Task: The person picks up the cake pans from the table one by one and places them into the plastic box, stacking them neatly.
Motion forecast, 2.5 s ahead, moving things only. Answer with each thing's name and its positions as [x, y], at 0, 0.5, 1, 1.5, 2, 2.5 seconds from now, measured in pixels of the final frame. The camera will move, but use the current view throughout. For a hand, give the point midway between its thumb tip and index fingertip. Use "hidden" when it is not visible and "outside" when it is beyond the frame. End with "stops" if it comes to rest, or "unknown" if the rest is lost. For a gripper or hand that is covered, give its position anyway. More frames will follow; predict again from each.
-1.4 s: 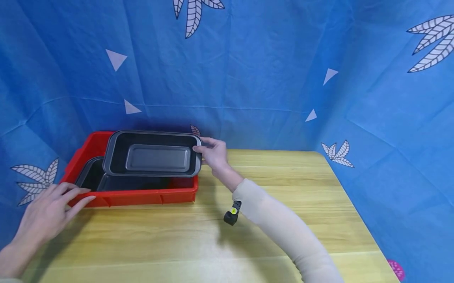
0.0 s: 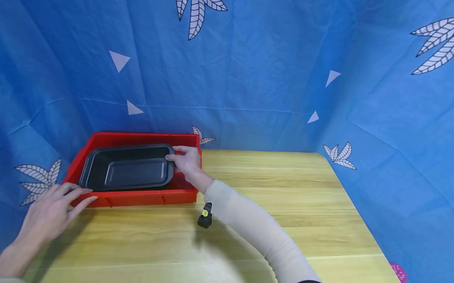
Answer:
right hand: [171, 150] [169, 155] [169, 157] [171, 157] [171, 159] [176, 158]

